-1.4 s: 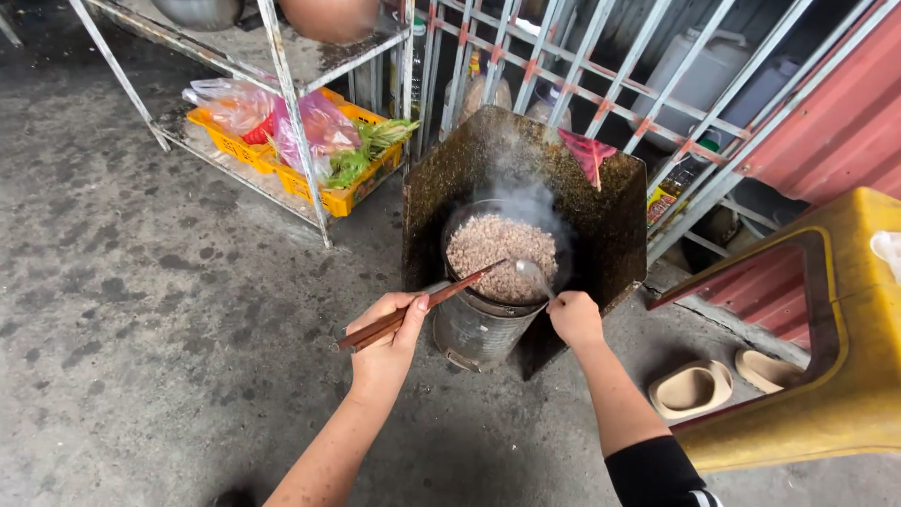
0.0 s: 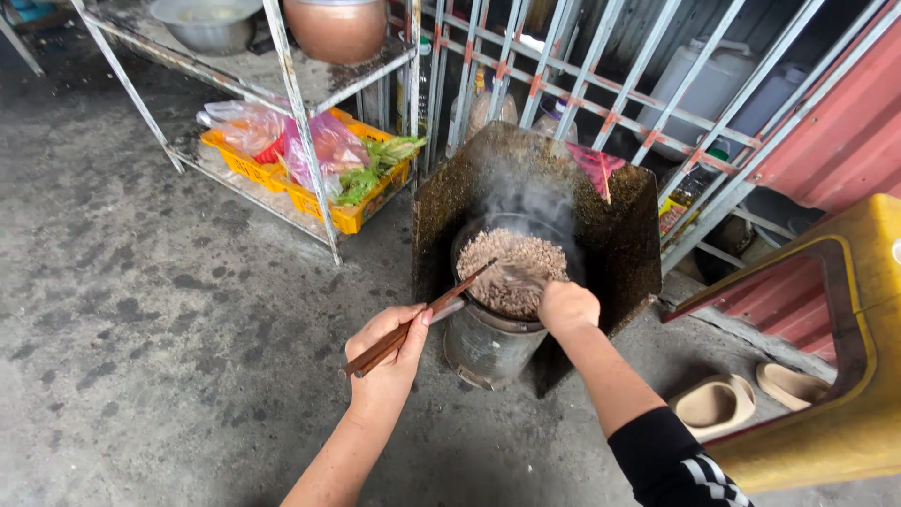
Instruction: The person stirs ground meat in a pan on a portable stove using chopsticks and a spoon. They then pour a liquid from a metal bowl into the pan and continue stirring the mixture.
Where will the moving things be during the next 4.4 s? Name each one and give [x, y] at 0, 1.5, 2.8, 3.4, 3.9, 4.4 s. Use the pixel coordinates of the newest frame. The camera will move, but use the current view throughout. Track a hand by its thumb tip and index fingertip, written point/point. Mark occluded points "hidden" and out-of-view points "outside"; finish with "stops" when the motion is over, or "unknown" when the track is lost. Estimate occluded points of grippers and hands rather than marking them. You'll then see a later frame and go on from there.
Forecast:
brown wooden chopsticks: [421, 318] [353, 231] [367, 270] stops
metal spoon: [535, 282] [506, 269] [533, 305] [502, 296] [519, 301] [523, 276]
left hand: [426, 315]/[424, 316] [365, 225]/[362, 228] [380, 263]/[376, 265] [386, 264]/[382, 264] [379, 263]/[375, 262] [376, 263]/[378, 263]
right hand: [552, 298]/[553, 304] [523, 282]/[526, 290] [542, 305]/[539, 318] [510, 299]/[510, 305] [541, 302]/[544, 307] [536, 302]/[533, 302]

